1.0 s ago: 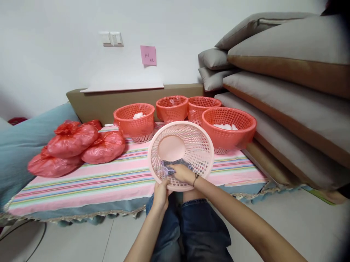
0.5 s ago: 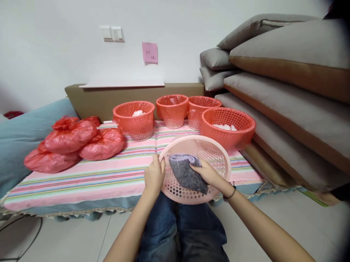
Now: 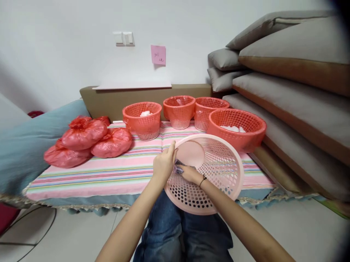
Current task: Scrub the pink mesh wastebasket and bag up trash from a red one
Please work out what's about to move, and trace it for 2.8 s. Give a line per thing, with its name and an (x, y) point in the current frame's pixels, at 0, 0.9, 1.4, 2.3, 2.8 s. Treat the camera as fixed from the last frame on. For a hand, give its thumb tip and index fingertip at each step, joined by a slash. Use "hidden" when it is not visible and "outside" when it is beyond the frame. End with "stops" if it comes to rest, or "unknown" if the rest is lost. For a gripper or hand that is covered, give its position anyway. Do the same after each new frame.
pink mesh wastebasket: (203, 173) (191, 162) (186, 161) (194, 171) (191, 166)
gray and purple scrubbing cloth: (192, 168) (190, 161) (164, 160) (174, 191) (187, 228)
left hand: (174, 151)/(171, 142) (171, 150)/(171, 140) (166, 149)/(168, 144) (165, 155)/(172, 150) (165, 146)/(169, 144)

